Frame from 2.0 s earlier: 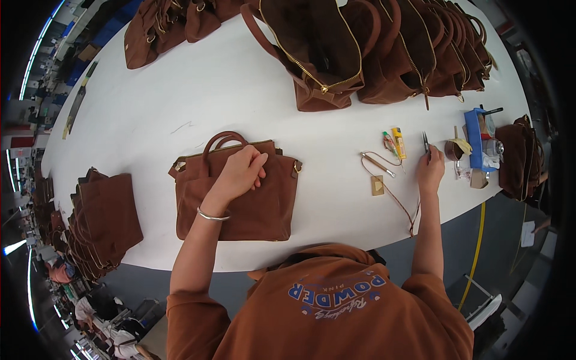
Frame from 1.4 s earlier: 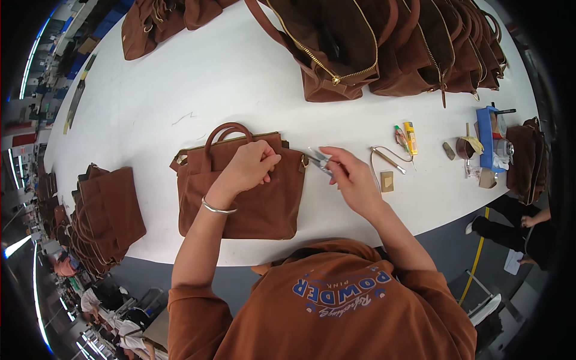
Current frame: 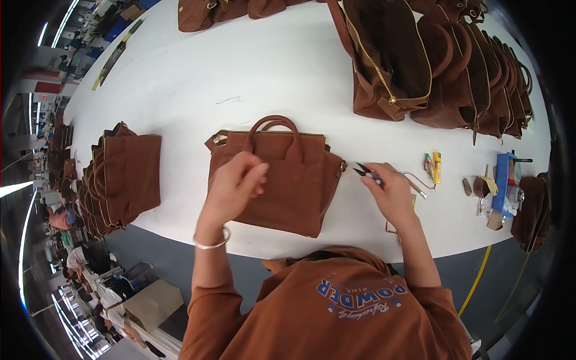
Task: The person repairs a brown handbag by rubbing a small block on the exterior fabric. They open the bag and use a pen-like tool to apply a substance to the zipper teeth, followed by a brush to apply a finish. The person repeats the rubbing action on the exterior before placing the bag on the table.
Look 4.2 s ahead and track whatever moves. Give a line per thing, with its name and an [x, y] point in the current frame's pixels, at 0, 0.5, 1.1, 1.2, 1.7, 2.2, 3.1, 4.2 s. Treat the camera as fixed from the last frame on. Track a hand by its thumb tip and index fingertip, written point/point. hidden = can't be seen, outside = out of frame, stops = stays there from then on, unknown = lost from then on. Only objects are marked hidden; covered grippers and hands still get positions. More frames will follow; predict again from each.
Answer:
brown handbag: [273, 183] [273, 183] [273, 183] [273, 183] [273, 183] [273, 183] [283, 182] [282, 205]
metal thread snips: [369, 175] [406, 189] [406, 187] [407, 187] [416, 189] [429, 204] stops
left hand: [263, 166]/[260, 172] [200, 242]/[200, 244] [226, 152]/[214, 155] [226, 151]/[216, 154] [193, 156]/[193, 165] [184, 236]/[185, 237] [241, 212]/[201, 193] [187, 210]/[160, 196]
right hand: [366, 178]/[368, 168] [405, 191]/[410, 182] [403, 187]/[409, 178] [404, 187]/[410, 179] [414, 192]/[421, 182] [348, 177]/[350, 165] [326, 188]/[324, 169] [308, 194]/[296, 172]

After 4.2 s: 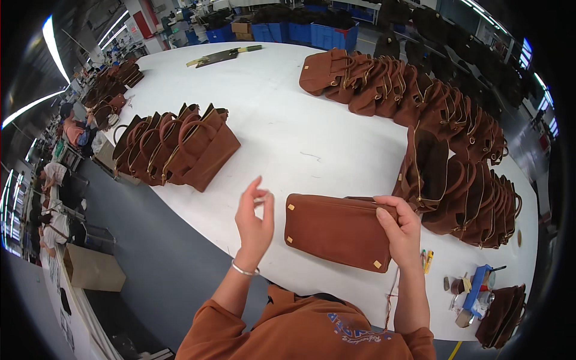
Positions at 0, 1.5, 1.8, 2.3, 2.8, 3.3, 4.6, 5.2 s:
brown handbag: [337, 230] [312, 208] [321, 218] [327, 222] [331, 226] [330, 228] [333, 222] [348, 235]
small tan rubbing block: hidden hidden [402, 283] [402, 273] [361, 263] [361, 263] [390, 247] [391, 217]
left hand: [271, 200]/[260, 178] [334, 235]/[346, 214] [350, 244]/[361, 233] [346, 242]/[354, 227] [354, 250]/[361, 231] [354, 251]/[361, 233] [337, 215]/[331, 191] [358, 217]/[359, 187]
right hand: [379, 212]/[375, 201] [406, 256]/[404, 256] [404, 283]/[409, 282] [402, 271]/[405, 270] [364, 256]/[367, 264] [362, 259]/[365, 268] [394, 241]/[392, 247] [390, 212]/[390, 214]

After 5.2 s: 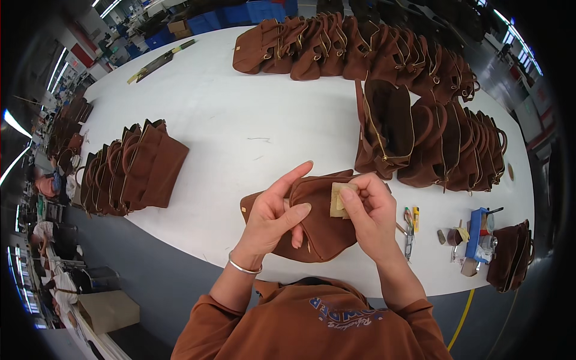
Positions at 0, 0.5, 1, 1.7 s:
brown handbag: [311, 219] [309, 229] [309, 232] [318, 221]
small tan rubbing block: [340, 200] [310, 189] [314, 194] [336, 158]
left hand: [306, 205]/[303, 167] [307, 211]/[312, 178] [311, 213]/[315, 178] [305, 210]/[309, 175]
right hand: [342, 192]/[344, 193] [304, 192]/[311, 187] [310, 192]/[320, 189] [332, 158]/[339, 162]

